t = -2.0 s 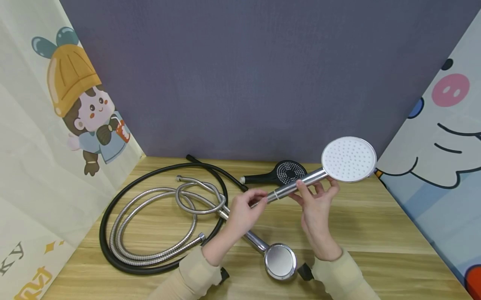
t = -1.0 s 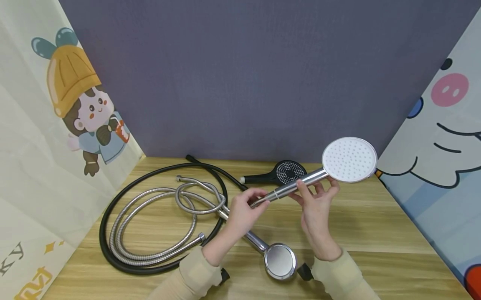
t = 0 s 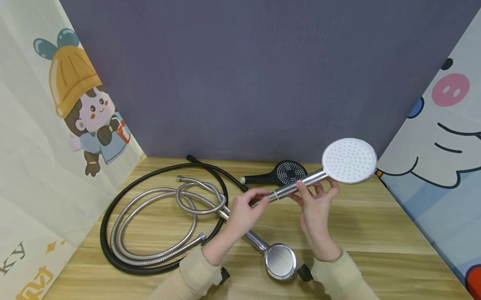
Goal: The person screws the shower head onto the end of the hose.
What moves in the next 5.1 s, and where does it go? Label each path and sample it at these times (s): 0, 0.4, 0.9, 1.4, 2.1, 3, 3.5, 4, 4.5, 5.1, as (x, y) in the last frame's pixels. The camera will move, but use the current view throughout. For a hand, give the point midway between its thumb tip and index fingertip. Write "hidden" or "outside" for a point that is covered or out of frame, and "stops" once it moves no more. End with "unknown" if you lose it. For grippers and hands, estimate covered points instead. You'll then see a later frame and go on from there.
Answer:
white-faced chrome shower head: (333, 169) (332, 169) (332, 169) (333, 169) (328, 167) (330, 169) (329, 168) (330, 168) (326, 168) (321, 168)
left hand: (272, 197) (272, 198) (272, 199) (272, 201) (275, 201) (276, 203) (276, 204) (277, 204) (282, 199) (283, 198)

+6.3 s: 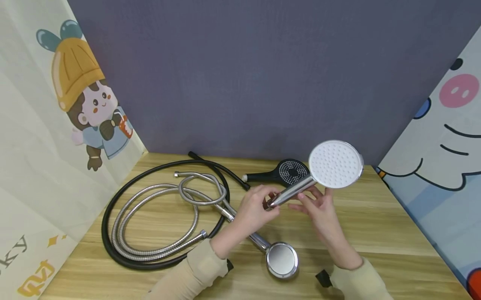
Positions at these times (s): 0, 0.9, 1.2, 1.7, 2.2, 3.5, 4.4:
white-faced chrome shower head: (320, 173) (318, 172) (319, 172) (315, 175) (311, 178) (302, 193) (296, 195)
short silver metal hose: (220, 189) (221, 188) (220, 188) (219, 187) (219, 185) (218, 181) (214, 177)
left hand: (282, 202) (284, 201) (282, 200) (278, 199) (273, 199) (262, 203) (258, 201)
right hand: (314, 184) (316, 184) (316, 186) (342, 184) (356, 181) (336, 192) (327, 198)

